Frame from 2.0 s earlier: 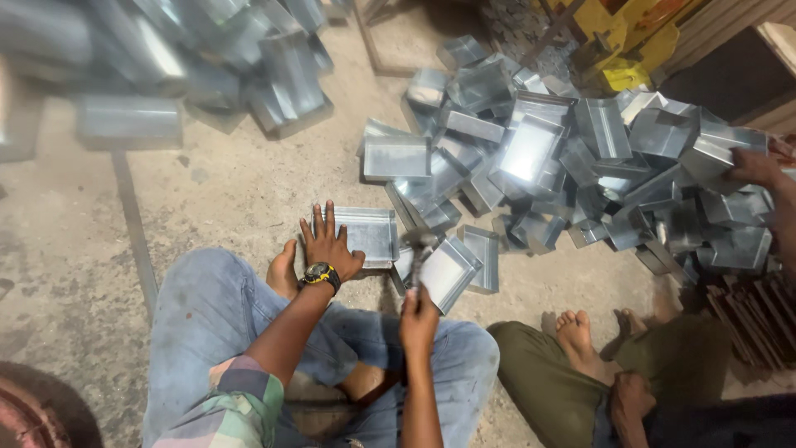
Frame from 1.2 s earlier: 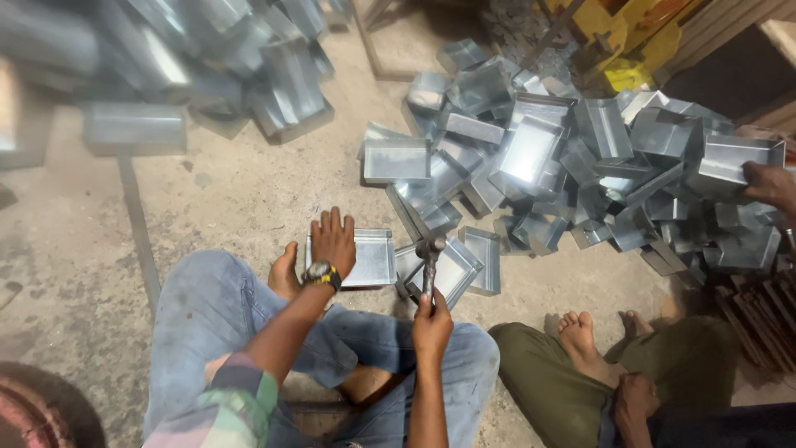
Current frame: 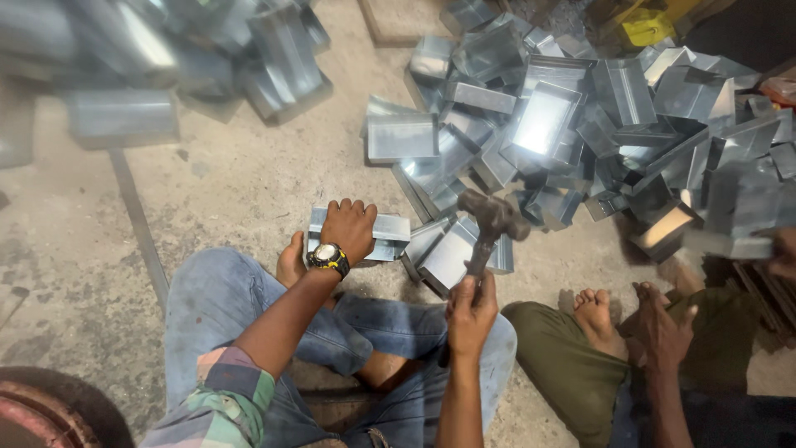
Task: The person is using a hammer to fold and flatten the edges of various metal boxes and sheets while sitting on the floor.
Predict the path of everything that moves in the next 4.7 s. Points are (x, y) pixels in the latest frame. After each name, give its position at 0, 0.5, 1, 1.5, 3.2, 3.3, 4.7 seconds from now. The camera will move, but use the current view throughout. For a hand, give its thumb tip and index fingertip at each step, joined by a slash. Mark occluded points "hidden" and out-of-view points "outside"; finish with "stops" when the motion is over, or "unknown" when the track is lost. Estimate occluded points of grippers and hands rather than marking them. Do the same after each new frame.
ball-peen hammer: (484, 246) (461, 257) (558, 287) (397, 227) (599, 301) (505, 238) (488, 266)
folded sheet-metal box: (359, 235) (357, 234) (380, 229) (368, 223) (353, 236) (354, 235) (359, 239)
left hand: (365, 226)/(366, 219) (365, 225)/(368, 213) (340, 235)/(332, 219) (343, 235)/(338, 221) (360, 240)/(357, 223) (359, 238)/(357, 223) (338, 237)/(334, 211)
right hand: (462, 278)/(461, 268) (449, 284)/(443, 288) (499, 309)/(484, 282) (393, 267)/(396, 262) (533, 286)/(531, 270) (460, 262)/(456, 253) (464, 303)/(493, 279)

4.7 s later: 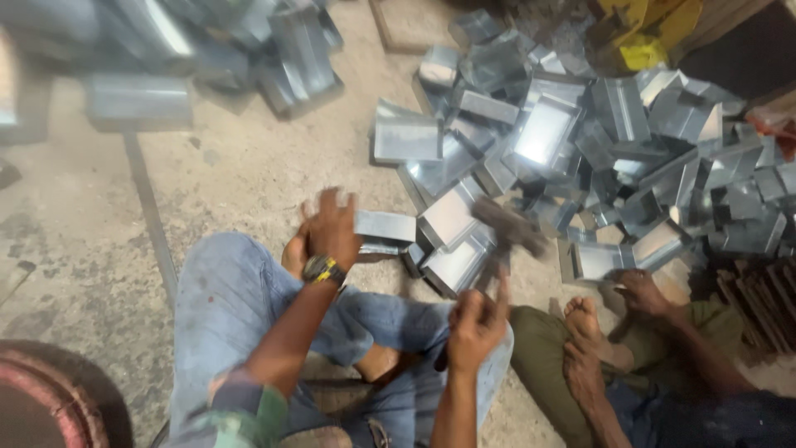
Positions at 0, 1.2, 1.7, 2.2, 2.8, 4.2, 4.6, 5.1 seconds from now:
ball-peen hammer: (496, 258) (376, 243) (417, 238) (490, 229) (440, 235) (421, 273) (420, 279) (414, 278)
folded sheet-metal box: (369, 233) (380, 223) (371, 221) (374, 223) (372, 224) (351, 240) (361, 232) outside
left hand: (349, 230)/(347, 205) (334, 234)/(325, 213) (335, 223)/(335, 201) (370, 215)/(377, 201) (367, 216)/(376, 200) (332, 229)/(325, 239) (353, 226)/(335, 231) outside
right hand: (473, 292)/(500, 270) (375, 271)/(391, 244) (406, 277)/(429, 249) (468, 253)/(467, 247) (453, 258)/(471, 225) (418, 300)/(428, 279) (415, 296)/(425, 278) (408, 272)/(417, 253)

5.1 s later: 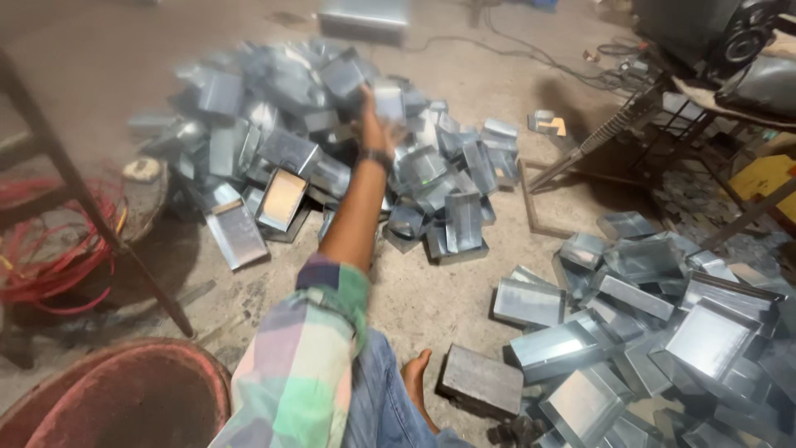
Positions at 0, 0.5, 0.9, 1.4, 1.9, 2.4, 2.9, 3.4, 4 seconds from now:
ball-peen hammer: (514, 417) (508, 414) (520, 422) (584, 399) (546, 381) (536, 381) (577, 366) (555, 394) (632, 404)
folded sheet-metal box: (556, 348) (556, 348) (579, 296) (510, 315) (494, 303) (488, 306) (485, 319) (491, 321) (492, 293)
left hand: (368, 98)/(361, 117) (484, 292)/(475, 286) (541, 340)/(537, 334) (465, 370)/(467, 358) (492, 341)/(484, 306) (486, 347)/(485, 307) (475, 370)/(481, 324) (474, 334)/(476, 323) (488, 340)/(478, 296)
right hand: (508, 406)/(521, 390) (505, 430)/(520, 415) outside/(527, 433) (564, 438)/(582, 425) (540, 402)/(553, 396) (532, 405)/(539, 403) (553, 390)/(565, 379) (550, 422)/(554, 415) (595, 429)/(608, 408)

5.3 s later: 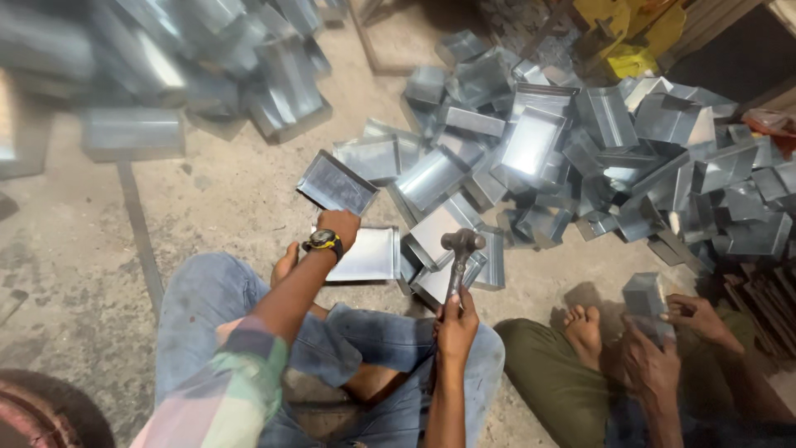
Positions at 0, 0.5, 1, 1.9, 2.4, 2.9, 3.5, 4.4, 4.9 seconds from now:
ball-peen hammer: (458, 265) (572, 311) (451, 258) (395, 250) (366, 246) (441, 251) (462, 258) (432, 251) (462, 260)
folded sheet-metal box: (357, 254) (364, 241) (366, 238) (376, 240) (376, 241) (351, 242) (355, 234) (357, 240) (358, 241)
left hand: (357, 228)/(353, 213) (373, 246)/(368, 228) (369, 240)/(367, 225) (336, 253)/(331, 232) (334, 246)/(330, 231) (348, 226)/(351, 219) (325, 230)/(312, 204) (352, 228)/(355, 224) (351, 237)/(354, 228)
right hand: (456, 297)/(456, 284) (499, 304)/(490, 281) (448, 290)/(436, 287) (391, 275)/(395, 280) (362, 281)/(364, 281) (433, 291)/(436, 272) (451, 297)/(458, 280) (431, 280)/(428, 277) (447, 296)/(439, 284)

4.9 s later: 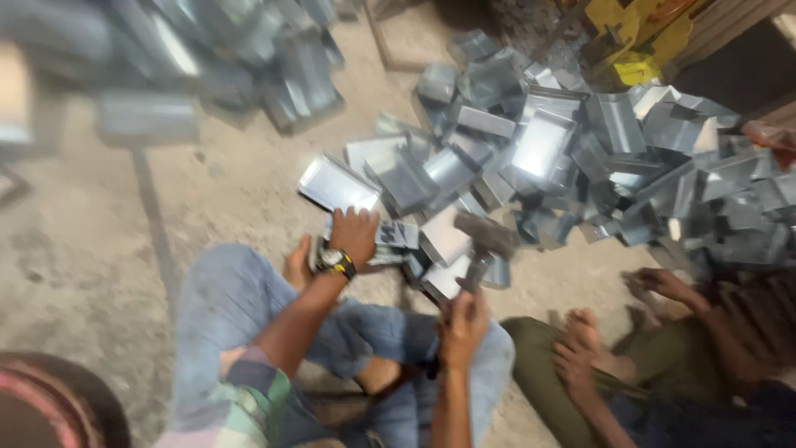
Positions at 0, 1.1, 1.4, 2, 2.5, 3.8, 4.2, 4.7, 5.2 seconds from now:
ball-peen hammer: (479, 261) (407, 251) (405, 255) (521, 249) (510, 246) hidden (414, 285) (426, 280) (425, 280)
folded sheet-metal box: (373, 239) (385, 241) (383, 244) (382, 234) (382, 233) outside hidden hidden hidden
left hand: (367, 235)/(370, 226) (341, 248)/(337, 222) (341, 241)/(341, 222) (387, 215)/(388, 212) (386, 212)/(387, 209) outside (319, 165)/(317, 162) (325, 213)/(327, 210) (356, 222)/(359, 217)
right hand: (464, 296)/(455, 284) (397, 282)/(400, 278) (397, 281)/(401, 281) (485, 268)/(488, 252) (474, 275)/(487, 259) unknown

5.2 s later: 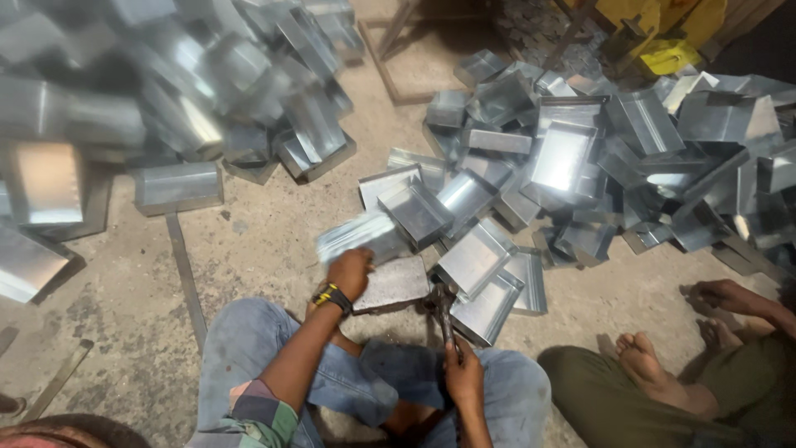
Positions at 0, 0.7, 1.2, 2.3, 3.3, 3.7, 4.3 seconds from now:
ball-peen hammer: (444, 319) (541, 306) (465, 291) (423, 295) (467, 291) (466, 279) (437, 299)
folded sheet-metal box: (361, 240) (388, 267) (382, 263) (381, 275) (387, 278) (369, 261) (378, 264)
left hand: (368, 266)/(370, 261) (393, 265)/(371, 234) (390, 263)/(375, 232) (391, 289)/(380, 246) (372, 286)/(365, 274) (397, 265)/(379, 231) (399, 269)/(391, 232)
right hand: (448, 343)/(450, 335) (487, 339)/(513, 318) (456, 332)/(469, 310) (429, 330)/(440, 308) (461, 320)/(475, 302) (458, 318)/(475, 295) (438, 319)/(447, 296)

